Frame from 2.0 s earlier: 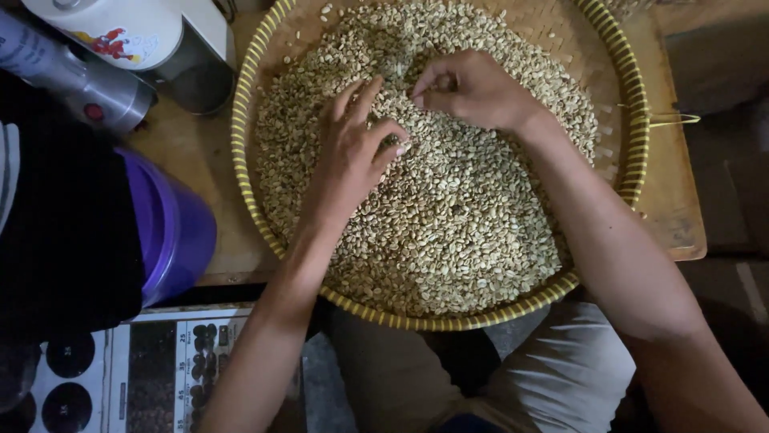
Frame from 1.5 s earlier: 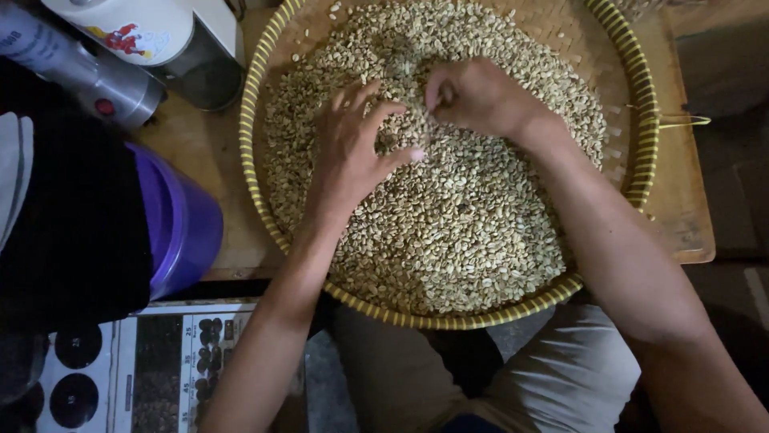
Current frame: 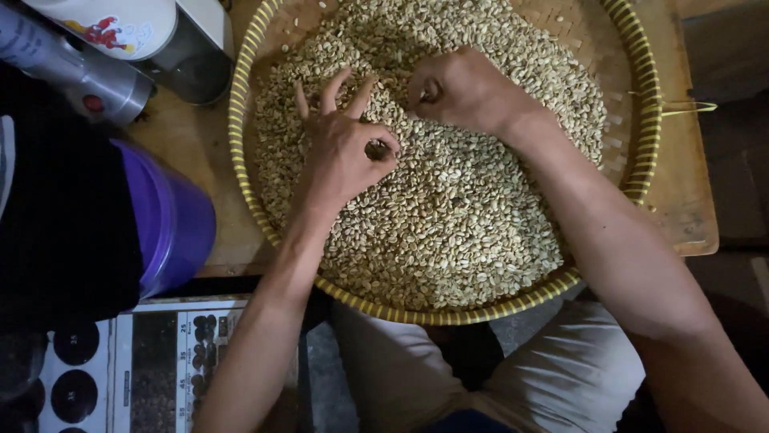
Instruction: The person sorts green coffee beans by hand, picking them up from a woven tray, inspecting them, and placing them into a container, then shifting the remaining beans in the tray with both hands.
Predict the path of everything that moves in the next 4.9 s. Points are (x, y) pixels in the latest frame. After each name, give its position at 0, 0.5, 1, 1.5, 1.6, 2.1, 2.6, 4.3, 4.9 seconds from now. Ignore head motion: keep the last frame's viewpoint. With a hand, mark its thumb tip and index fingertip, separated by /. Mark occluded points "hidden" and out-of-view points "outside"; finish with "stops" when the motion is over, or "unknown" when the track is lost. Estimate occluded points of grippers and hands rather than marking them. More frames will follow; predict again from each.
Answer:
left hand: (393, 160)/(387, 152) (391, 156)/(390, 150) (395, 111)/(379, 104) (403, 152)/(391, 118) (376, 118)/(380, 112) (376, 122)/(380, 108) (391, 132)/(395, 111) (404, 139)/(406, 117) (402, 140)/(402, 120)
right hand: (418, 109)/(418, 108) (417, 109)/(419, 107) (393, 105)/(406, 119) (431, 48)/(427, 78) (432, 44)/(439, 77) (427, 66)/(403, 57) outside unknown

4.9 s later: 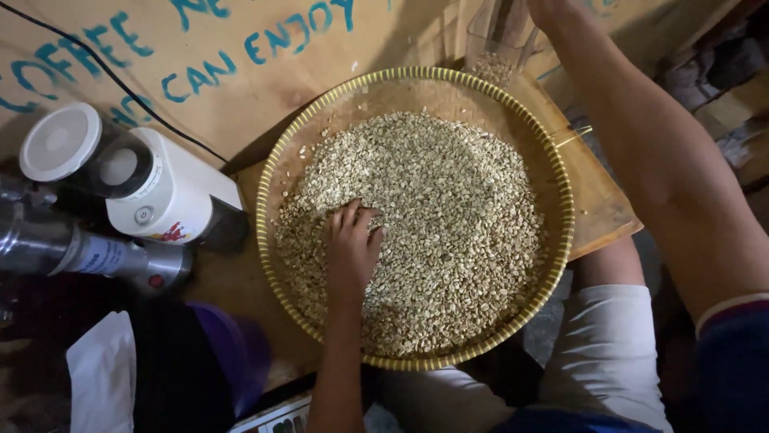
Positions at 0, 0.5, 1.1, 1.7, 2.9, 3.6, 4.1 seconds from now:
left hand: (382, 229)/(376, 216) (378, 227)/(376, 217) (357, 216)/(336, 202) (385, 224)/(393, 193) (373, 238)/(365, 203) (361, 199)/(358, 202) (365, 191)/(360, 216)

